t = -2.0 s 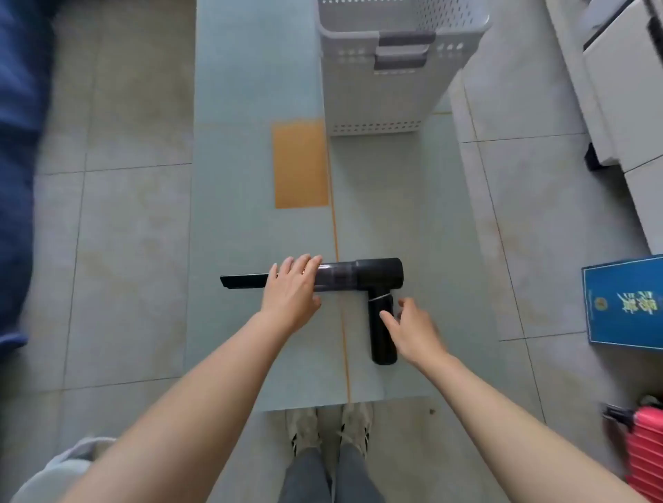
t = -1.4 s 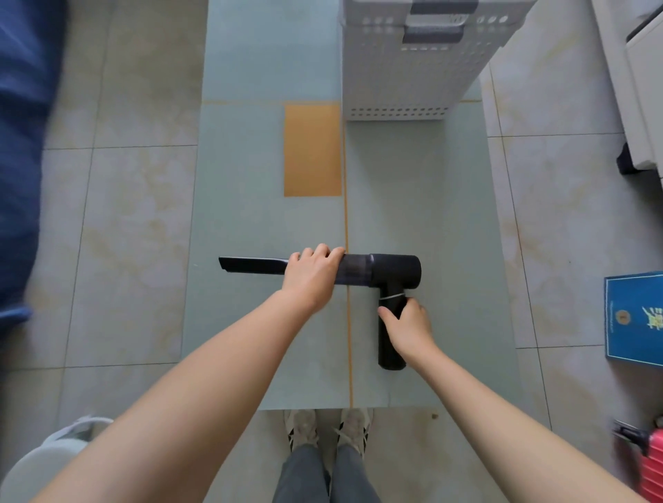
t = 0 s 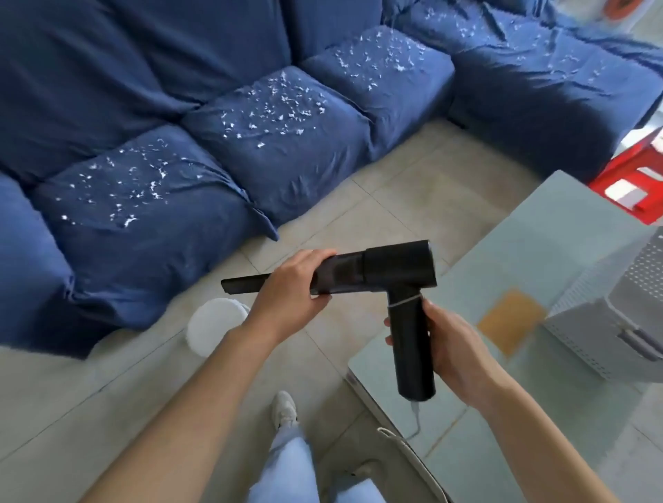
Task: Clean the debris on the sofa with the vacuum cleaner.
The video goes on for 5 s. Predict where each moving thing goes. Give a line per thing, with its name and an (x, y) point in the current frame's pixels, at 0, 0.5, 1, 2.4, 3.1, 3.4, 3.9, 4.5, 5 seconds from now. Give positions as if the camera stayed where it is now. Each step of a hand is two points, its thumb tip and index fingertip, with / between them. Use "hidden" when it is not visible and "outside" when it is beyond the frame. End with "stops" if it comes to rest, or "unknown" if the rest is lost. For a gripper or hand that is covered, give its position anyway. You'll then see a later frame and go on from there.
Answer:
black handheld vacuum cleaner: (379, 270) (157, 175) (107, 115) (11, 106) (64, 161) (67, 165) (76, 164) (93, 158) (99, 160)
left hand: (328, 296)/(337, 252) (138, 224)/(125, 183) (103, 168)/(80, 132) (6, 164)/(0, 161) (74, 224)/(64, 223) (79, 229)/(64, 229) (79, 220)/(64, 220) stops
right hand: (421, 299)/(394, 308) (169, 188)/(178, 215) (117, 103)/(127, 145) (10, 110)/(30, 117) (68, 169)/(79, 162) (70, 173)/(82, 169) (76, 172)/(92, 177) (92, 164)/(108, 168) (99, 165)/(114, 170)

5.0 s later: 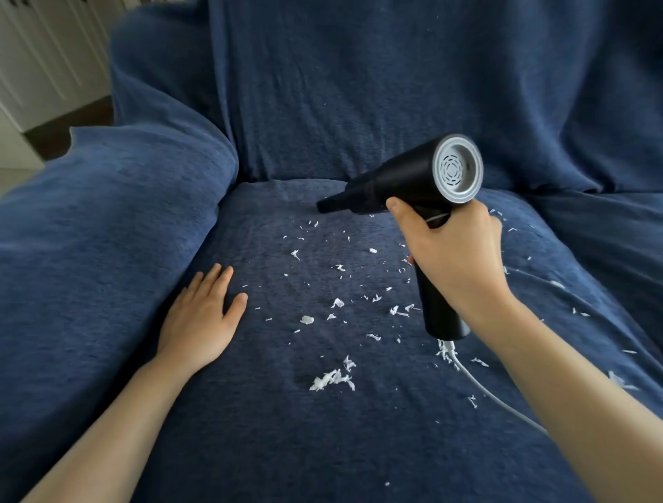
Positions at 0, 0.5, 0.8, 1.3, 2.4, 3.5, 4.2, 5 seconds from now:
black handheld vacuum cleaner: (405, 180) (441, 185) (417, 178) (413, 167) (403, 218) (441, 263) (389, 223) (453, 228)
left hand: (242, 293)/(227, 263) (242, 302)/(225, 271) (242, 308)/(226, 275) (245, 316)/(227, 289) (245, 312)/(227, 279) (242, 316)/(223, 287) (242, 315)/(220, 285) (247, 317)/(228, 285)
right hand: (394, 193)/(415, 226) (430, 193)/(441, 228) (408, 186)/(418, 216) (407, 175)/(427, 193) (390, 235)/(419, 271) (426, 291)/(453, 332) (379, 236)/(402, 252) (437, 241)/(474, 282)

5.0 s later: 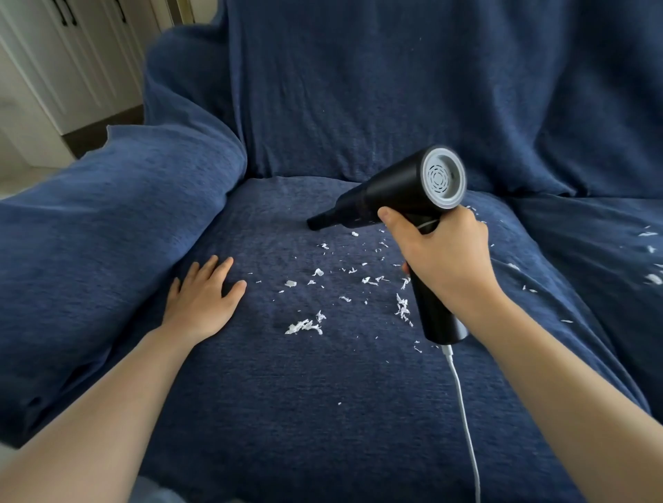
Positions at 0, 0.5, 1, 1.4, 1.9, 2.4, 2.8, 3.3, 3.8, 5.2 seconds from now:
black handheld vacuum cleaner: (394, 193) (354, 178) (403, 176) (411, 184) (446, 190) (406, 216) (376, 225) (411, 222) (435, 230) (528, 240)
left hand: (241, 279)/(228, 254) (242, 279)/(228, 253) (243, 279)/(229, 252) (242, 279)/(227, 254) (253, 302)/(235, 275) stops
right hand: (382, 203)/(411, 237) (346, 186)/(363, 205) (397, 182)/(416, 197) (399, 193)/(422, 227) (434, 197)/(452, 223) (394, 236)/(424, 269) (365, 249)/(399, 285) (397, 246)/(430, 280) (426, 258)/(454, 291) (520, 266)/(540, 302)

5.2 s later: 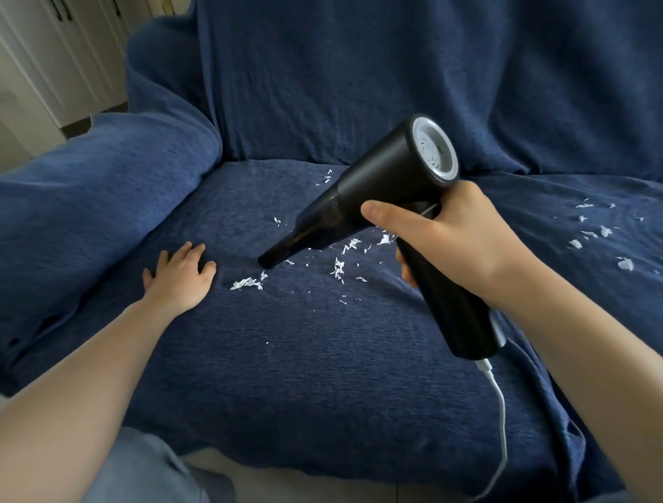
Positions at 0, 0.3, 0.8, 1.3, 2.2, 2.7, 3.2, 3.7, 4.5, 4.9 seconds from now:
black handheld vacuum cleaner: (375, 185) (388, 183) (403, 193) (431, 219) (469, 193) (423, 188) (408, 179) (411, 188) (383, 176) (384, 165)
left hand: (211, 261)/(198, 242) (219, 257)/(203, 241) (220, 256)/(205, 239) (243, 251)/(224, 236) (248, 250)/(227, 237) (254, 246)/(230, 234) (252, 242)/(233, 231) (251, 241)/(232, 229) (278, 250)/(254, 234) (277, 249)/(253, 233)
right hand: (363, 204)/(394, 238) (375, 207)/(399, 240) (391, 214)/(416, 243) (441, 246)/(436, 258) (461, 220)/(490, 251) (411, 210)/(440, 244) (402, 205)/(423, 226) (405, 207)/(434, 241) (377, 190)/(402, 225) (375, 176)/(400, 204)

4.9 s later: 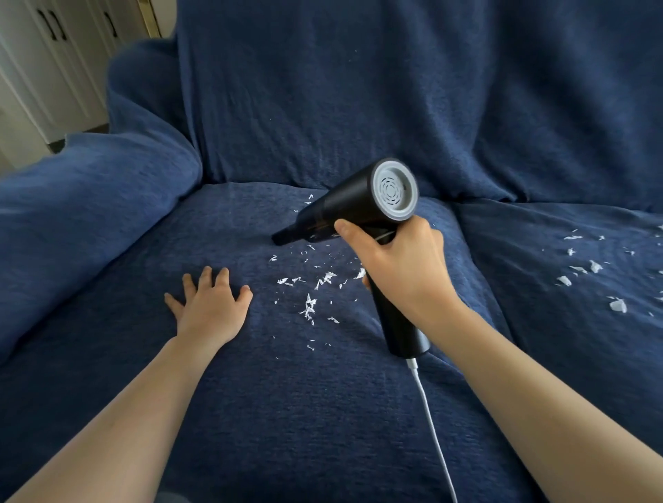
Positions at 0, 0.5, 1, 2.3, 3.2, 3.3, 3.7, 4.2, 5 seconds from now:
black handheld vacuum cleaner: (349, 204) (370, 210) (407, 209) (442, 228) (499, 236) (489, 246) (489, 280) (504, 280) (620, 326)
left hand: (245, 284)/(222, 265) (245, 284)/(221, 266) (245, 285)/(221, 266) (244, 284)/(221, 266) (245, 285)/(222, 267) (245, 285)/(221, 266) (245, 286)/(222, 267) (245, 287)/(223, 268) (263, 287)/(239, 268)
right hand: (339, 215)/(368, 246) (362, 223)/(388, 262) (400, 219)/(424, 250) (427, 251)/(464, 288) (491, 261)/(517, 307) (483, 274)/(513, 318) (478, 324)/(513, 365) (502, 338)/(551, 386) (655, 408)/(658, 426)

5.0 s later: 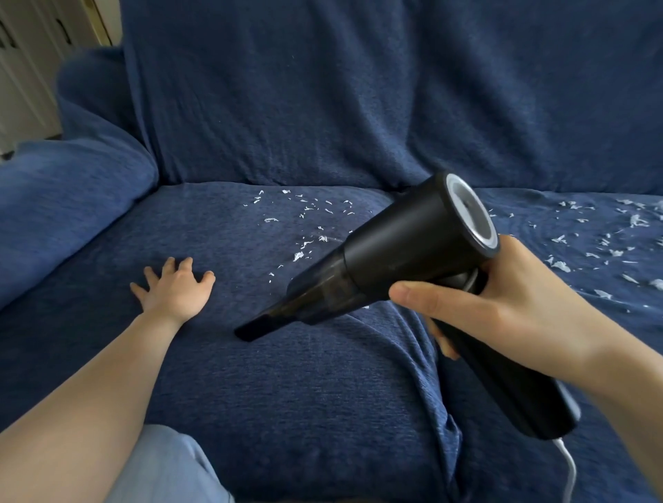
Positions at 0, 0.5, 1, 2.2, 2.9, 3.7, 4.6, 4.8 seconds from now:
black handheld vacuum cleaner: (395, 249) (382, 234) (379, 220) (379, 185) (357, 176) (304, 164) (280, 152) (298, 150)
left hand: (209, 272)/(188, 258) (216, 270)/(199, 256) (214, 269)/(197, 256) (242, 270)/(227, 251) (246, 266)/(231, 248) (249, 261)/(233, 243) (260, 256)/(242, 236) (260, 257)/(242, 237)
right hand: (393, 292)/(433, 318) (376, 268)/(410, 300) (372, 236)/(405, 274) (372, 197)/(399, 226) (348, 186)/(371, 213) (297, 174)/(319, 196) (272, 161)/(296, 181) (287, 152)/(308, 173)

